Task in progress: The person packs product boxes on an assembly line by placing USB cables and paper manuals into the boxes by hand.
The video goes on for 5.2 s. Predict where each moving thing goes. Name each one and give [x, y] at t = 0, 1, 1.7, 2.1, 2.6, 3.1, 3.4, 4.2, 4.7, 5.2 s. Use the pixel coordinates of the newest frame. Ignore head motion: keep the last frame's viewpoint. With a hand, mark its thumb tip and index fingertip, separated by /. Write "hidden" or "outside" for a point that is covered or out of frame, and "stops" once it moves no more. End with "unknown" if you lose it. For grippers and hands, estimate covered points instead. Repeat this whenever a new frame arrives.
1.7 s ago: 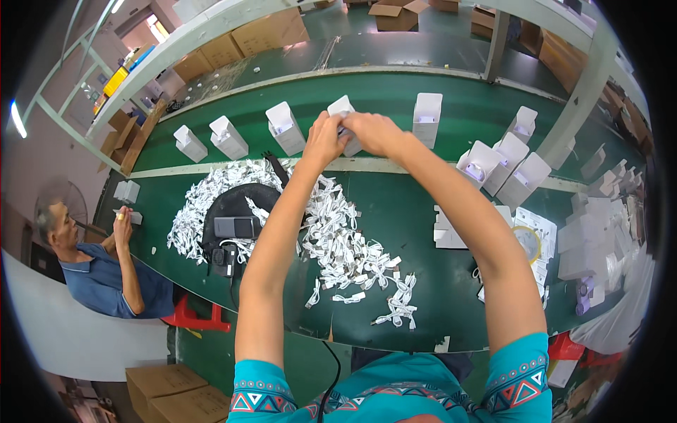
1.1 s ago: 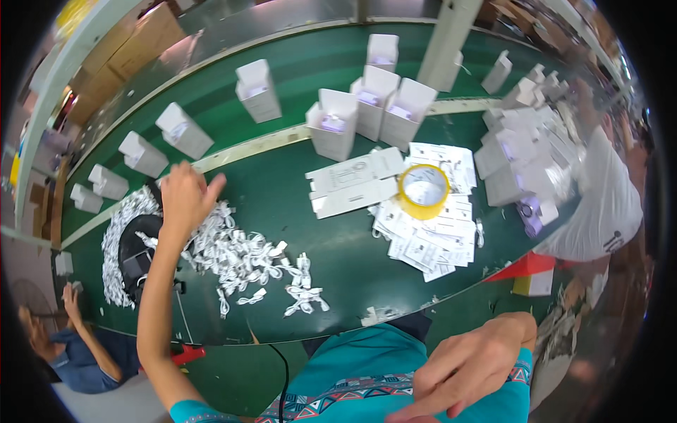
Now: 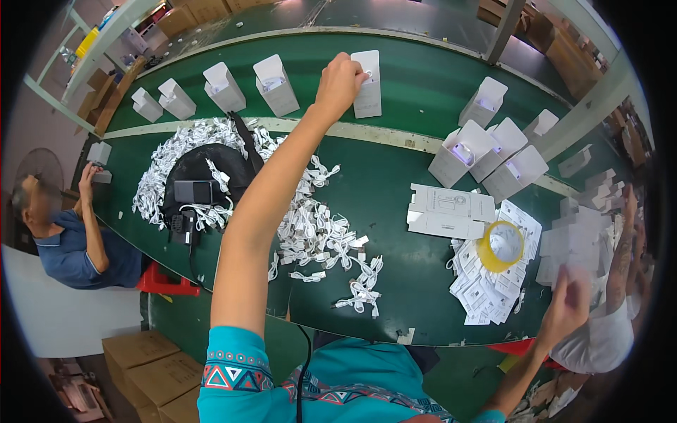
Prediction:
white product box: [366, 85] [335, 91] [232, 93] stops
white product box: [482, 104] [482, 104] [482, 104] [419, 91] [405, 88] [381, 96] [366, 95] [312, 85] stops
white product box: [541, 126] [541, 126] [541, 126] [541, 126] [541, 126] [541, 126] [541, 126] [541, 126] [429, 97] [406, 100]
white USB cable: hidden hidden [369, 102] [425, 79] hidden hidden hidden hidden hidden hidden
white USB cable: hidden hidden hidden hidden hidden hidden hidden [338, 152] [428, 81] hidden
paper manual: hidden hidden [508, 282] [508, 273] [552, 226] [371, 92] [360, 91] hidden hidden hidden
paper manual: hidden hidden hidden hidden hidden hidden hidden [505, 279] [526, 284] [400, 72]
left hand: [364, 76]/[361, 76] [334, 105]/[335, 84] [365, 113]/[369, 104] [426, 82]/[426, 75] [402, 103]/[400, 79] [370, 116]/[371, 84] [356, 109]/[360, 87] [331, 161]/[327, 156] [428, 84]/[429, 80] [403, 110]/[403, 79]
right hand: [561, 283]/[567, 273] [352, 143]/[341, 134] [505, 297]/[518, 274] [504, 293]/[506, 281] [561, 243]/[563, 233] [377, 111]/[375, 105] [374, 98]/[362, 84] [504, 291]/[513, 274] [532, 292]/[533, 280] [429, 77]/[423, 68]

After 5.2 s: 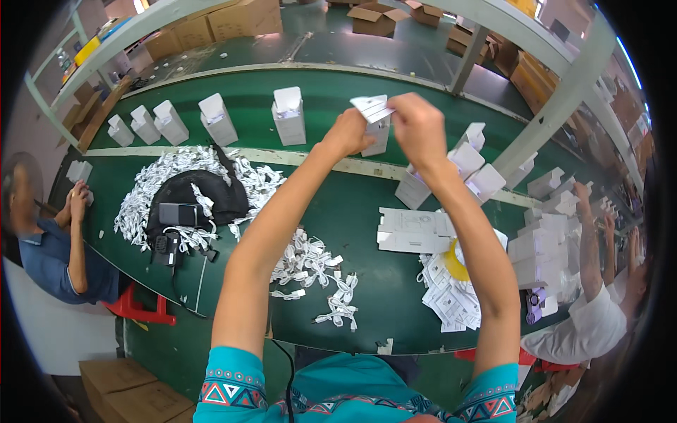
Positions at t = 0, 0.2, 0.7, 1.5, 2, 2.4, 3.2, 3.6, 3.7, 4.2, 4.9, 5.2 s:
white product box: [376, 132] [362, 136] [342, 123] [245, 116] stops
white product box: [414, 186] [414, 186] [414, 186] [414, 186] [414, 175] [409, 181] [284, 111] stops
white product box: [472, 139] [472, 139] [472, 139] [472, 139] [472, 139] [472, 139] [472, 139] [472, 139] [472, 139] [472, 139] [355, 128] [355, 127]
white USB cable: hidden hidden hidden [397, 160] [414, 177] hidden hidden hidden hidden hidden hidden hidden
white USB cable: hidden hidden hidden hidden hidden hidden hidden [313, 231] [336, 215] [371, 110] [366, 166] [366, 166]
paper manual: [371, 107] [359, 122] hidden hidden hidden hidden hidden hidden hidden hidden hidden hidden
paper manual: hidden hidden hidden [475, 283] [500, 282] [417, 169] hidden hidden hidden hidden hidden hidden
paper manual: hidden hidden hidden hidden hidden hidden hidden [476, 282] [473, 289] [476, 292] [476, 246] [392, 122]
left hand: [373, 141]/[373, 113] [361, 148]/[360, 112] [338, 138]/[338, 109] [390, 165]/[388, 160] [415, 185]/[409, 177] [404, 198]/[411, 162] [306, 125]/[304, 104] [311, 234]/[306, 228] [327, 205]/[325, 205] [366, 100]/[359, 97] [354, 120]/[351, 116] [361, 142]/[354, 126]
right hand: [396, 110]/[391, 103] [367, 136]/[365, 132] [377, 213]/[362, 197] [476, 298]/[481, 280] [503, 289]/[502, 282] [420, 193]/[418, 185] [476, 403]/[471, 403] [480, 298]/[481, 285] [477, 302]/[478, 292] [483, 308]/[483, 300] [495, 261]/[493, 249] [414, 136]/[412, 127]

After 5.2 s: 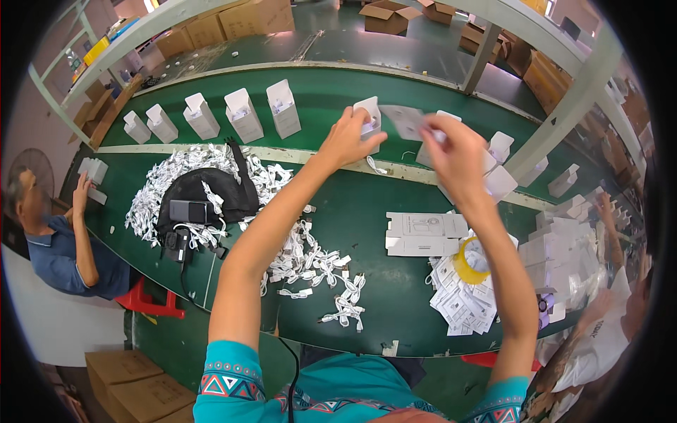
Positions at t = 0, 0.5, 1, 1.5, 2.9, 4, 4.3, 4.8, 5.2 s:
white product box: [368, 125] [363, 128] [224, 114] stops
white product box: [436, 137] [436, 137] [436, 137] [436, 137] [363, 126] [311, 116] stops
white product box: hidden [494, 145] [494, 145] [494, 145] [494, 145] [494, 145] [397, 135] [382, 129] [373, 129]
paper manual: [404, 121] [355, 133] hidden hidden hidden hidden hidden hidden hidden
paper manual: hidden hidden hidden hidden hidden [485, 284] [518, 249] [378, 125] [366, 127]
left hand: [374, 140]/[367, 124] [362, 147]/[370, 107] [344, 141]/[362, 129] [364, 170]/[365, 165] [363, 142]/[367, 111] [388, 125]/[387, 120] [392, 123]/[386, 125] [372, 142]/[369, 120] [367, 132]/[368, 110]
right hand: [427, 136]/[425, 126] [362, 148]/[356, 139] [467, 419]/[445, 413] [484, 305]/[493, 286] [363, 146]/[360, 136] [492, 303]/[491, 291] [528, 266]/[531, 257] [386, 142]/[384, 136] [372, 131]/[369, 120]

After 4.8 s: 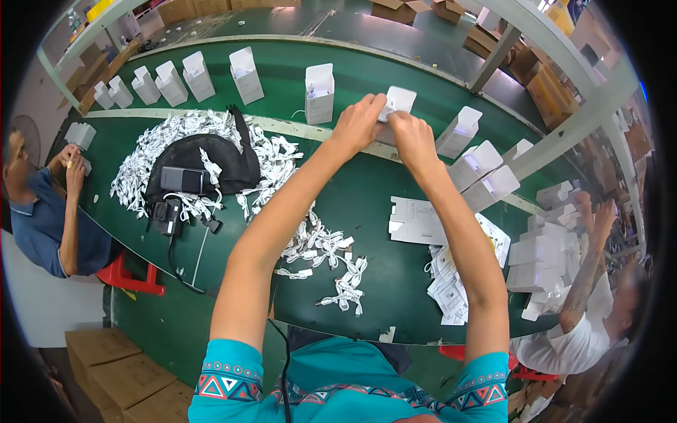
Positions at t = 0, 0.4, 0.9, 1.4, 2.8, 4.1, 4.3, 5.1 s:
white product box: [396, 114] [385, 113] [367, 108] [260, 94] stops
white product box: [458, 132] [458, 132] [458, 132] [458, 132] [389, 108] [308, 80] stops
white product box: hidden [510, 148] [510, 148] [510, 148] [510, 148] [510, 148] [510, 148] [430, 119]
white USB cable: hidden hidden hidden [354, 249] [394, 101] hidden hidden hidden
paper manual: hidden hidden hidden [482, 297] [500, 160] hidden hidden hidden
paper manual: hidden hidden hidden hidden hidden [476, 284] [481, 278] [424, 108]
left hand: [381, 126]/[381, 104] [378, 116]/[383, 93] [366, 120]/[359, 102] [338, 283]/[344, 268] [390, 106]/[388, 100] [367, 116]/[368, 115] [434, 90]/[436, 86] [422, 131]/[430, 100]
right hand: [395, 128]/[394, 122] [383, 115]/[381, 104] [433, 211]/[413, 210] [479, 306]/[485, 292] [510, 181]/[514, 172] [472, 302]/[480, 281] [477, 299]/[481, 285] [431, 122]/[430, 119]

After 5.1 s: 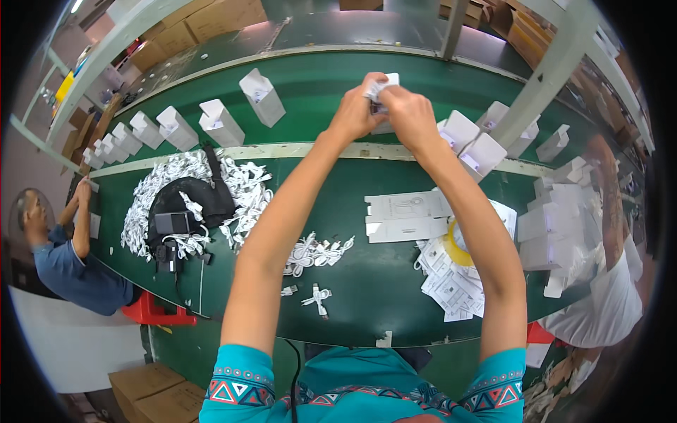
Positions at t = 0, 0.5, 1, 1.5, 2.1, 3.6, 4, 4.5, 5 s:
white product box: [383, 104] [369, 98] [246, 102] stops
white product box: [456, 133] [456, 133] [456, 133] [456, 133] [402, 101] [304, 90] [289, 92] stops
white product box: [493, 116] [493, 116] [493, 116] [493, 116] [493, 116] [493, 116] [493, 116] [493, 116] [359, 106]
white USB cable: hidden hidden hidden hidden hidden hidden [316, 249] [321, 213] [359, 93]
paper manual: hidden hidden hidden hidden hidden hidden [480, 264] [480, 266] [527, 260]
left hand: [386, 117]/[385, 82] [365, 114]/[359, 93] [322, 245]/[319, 240] [428, 126]/[432, 116] [417, 112]/[411, 106] [330, 107]/[321, 72] [326, 258]/[319, 247] [322, 224]/[315, 215] [356, 95]/[352, 94]
right hand: [388, 106]/[385, 103] [382, 139]/[371, 131] [486, 342]/[487, 328] [476, 279]/[481, 261] [474, 281]/[478, 279] [467, 397]/[463, 393] [479, 275]/[488, 255] [485, 283]/[485, 271] [530, 277]/[538, 272]

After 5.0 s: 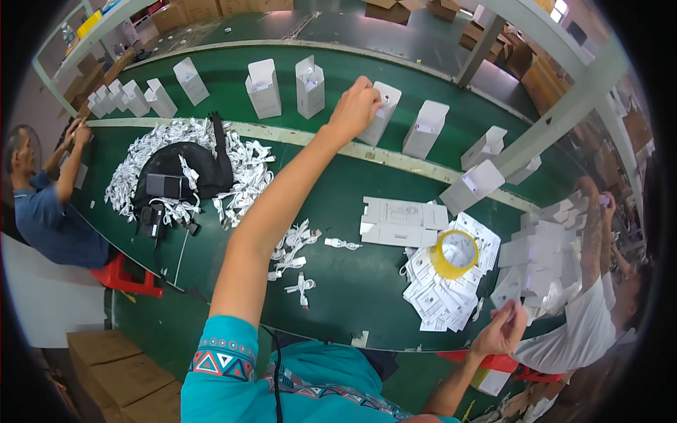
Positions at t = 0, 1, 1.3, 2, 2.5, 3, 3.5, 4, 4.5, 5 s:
white product box: [379, 113] [369, 110] [330, 105] stops
white product box: [425, 129] [425, 129] [425, 129] [377, 115] [376, 120] [376, 111] [355, 112] stops
white USB cable: [342, 244] [342, 244] [345, 247] [380, 96] hidden hidden hidden hidden hidden hidden
paper manual: hidden hidden [468, 285] [487, 293] [364, 97] [375, 109] hidden hidden hidden hidden
left hand: [380, 102]/[376, 101] [360, 117]/[355, 88] [338, 241]/[333, 232] [378, 103]/[375, 100] [368, 110]/[370, 101] [361, 109]/[362, 94] [324, 214]/[301, 200] [303, 233]/[292, 224] [304, 211]/[285, 210] [310, 198]/[308, 196]
right hand: [508, 304]/[517, 300] [399, 124]/[383, 113] [465, 302]/[470, 285] [499, 301]/[500, 292] [383, 107]/[379, 101] [381, 132]/[370, 126] outside/[417, 415] [460, 307]/[470, 289] [460, 305]/[463, 298] [469, 301]/[472, 295]

